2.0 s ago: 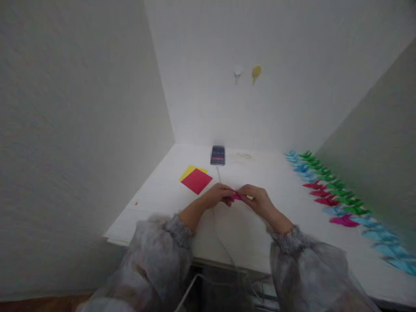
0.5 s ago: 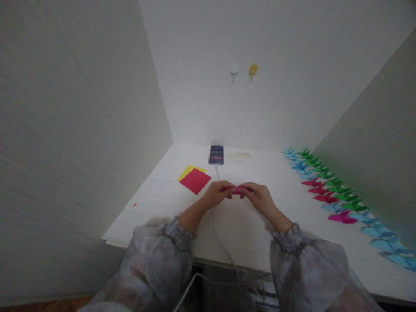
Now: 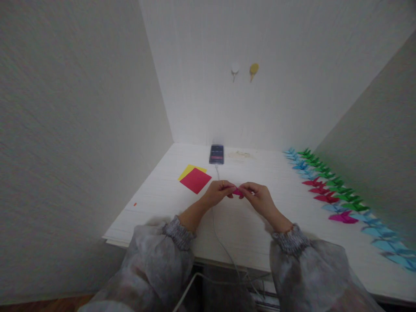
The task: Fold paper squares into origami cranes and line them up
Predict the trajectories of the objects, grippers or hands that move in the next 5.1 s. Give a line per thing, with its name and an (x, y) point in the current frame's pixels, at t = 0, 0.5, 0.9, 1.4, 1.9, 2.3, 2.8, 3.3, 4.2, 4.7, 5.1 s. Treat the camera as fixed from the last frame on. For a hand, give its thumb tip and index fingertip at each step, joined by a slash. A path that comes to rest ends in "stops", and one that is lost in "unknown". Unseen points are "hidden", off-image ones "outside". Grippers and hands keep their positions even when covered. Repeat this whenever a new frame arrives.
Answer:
magenta origami paper: (238, 192) (237, 191) (235, 190) (235, 191) (238, 189) (240, 190) (240, 186) (237, 182) stops
left hand: (236, 188)/(238, 191) (235, 187)/(235, 187) (233, 185)/(236, 186) (236, 185)/(236, 187) (235, 185)/(235, 186) (237, 194)/(233, 191) (236, 191)/(232, 188) (235, 188)/(231, 184) (235, 184)/(233, 187) (235, 183)/(237, 186) (235, 183)/(236, 187)
right hand: (240, 189)/(238, 192) (239, 188)/(238, 191) (240, 188)/(239, 190) (239, 188)/(236, 189) (238, 189)/(239, 188) (238, 192)/(244, 183) (243, 187)/(248, 177) (247, 180)/(251, 173) (238, 185)/(237, 186) (239, 184)/(239, 186) (238, 185)/(241, 184)

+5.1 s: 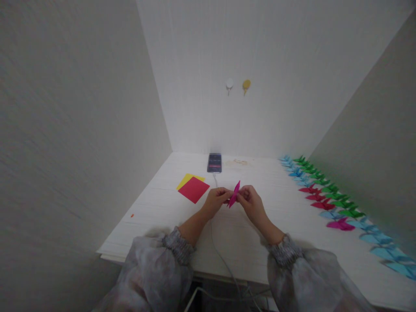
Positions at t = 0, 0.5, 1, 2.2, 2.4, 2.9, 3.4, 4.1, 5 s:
left hand: (233, 192)/(234, 196) (233, 192)/(235, 195) (234, 194)/(233, 194) (232, 191)/(233, 188) (232, 191)/(232, 188) (233, 192)/(232, 191) stops

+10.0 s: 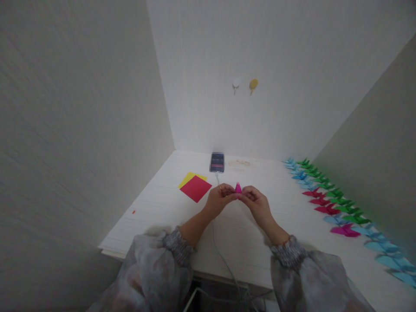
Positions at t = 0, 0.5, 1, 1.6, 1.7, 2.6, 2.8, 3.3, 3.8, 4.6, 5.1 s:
left hand: (238, 197)/(235, 192) (238, 195)/(234, 190) (237, 194)/(231, 189) (236, 191)/(228, 185) (235, 190)/(229, 184) (231, 186)/(228, 182) (236, 190)/(235, 184) (239, 197)/(238, 191) (237, 196)/(232, 193) stops
right hand: (239, 196)/(243, 196) (240, 193)/(243, 191) (239, 192)/(238, 196) (237, 194)/(235, 197) (235, 195)/(235, 198) (234, 195)/(233, 193) (238, 193)/(237, 191) (239, 194)/(239, 193) (237, 199)/(235, 196) (241, 194)/(239, 191) (239, 194)/(238, 195)

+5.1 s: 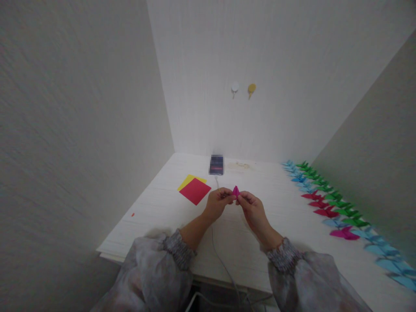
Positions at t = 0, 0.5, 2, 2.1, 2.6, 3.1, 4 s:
left hand: (236, 197)/(234, 196) (233, 193)/(232, 194) (236, 201)/(237, 197) (235, 199)/(236, 197) (237, 200)/(230, 193) (236, 200)/(227, 191) (236, 198)/(233, 192)
right hand: (239, 197)/(237, 198) (238, 196)/(238, 195) (242, 202)/(241, 199) (242, 202)/(241, 201) (240, 200)/(242, 198) (240, 199)/(247, 190) (242, 201)/(238, 200)

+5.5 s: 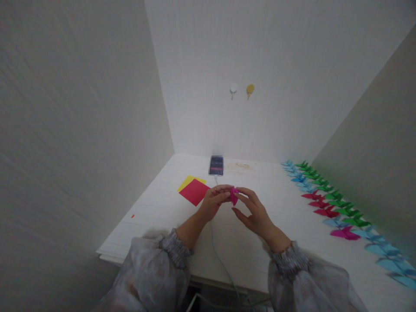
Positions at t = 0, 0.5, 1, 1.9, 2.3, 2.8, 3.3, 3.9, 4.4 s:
left hand: (230, 194)/(232, 187) (230, 193)/(232, 187) (234, 196)/(233, 190) (236, 199)/(236, 196) (236, 199)/(235, 199) (234, 197)/(233, 195) (234, 196)/(234, 195) (237, 202)/(237, 193) (236, 201)/(235, 196)
right hand: (237, 208)/(234, 193) (238, 207)/(236, 191) (239, 199)/(236, 190) (241, 197)/(238, 194) (239, 199)/(240, 196) stops

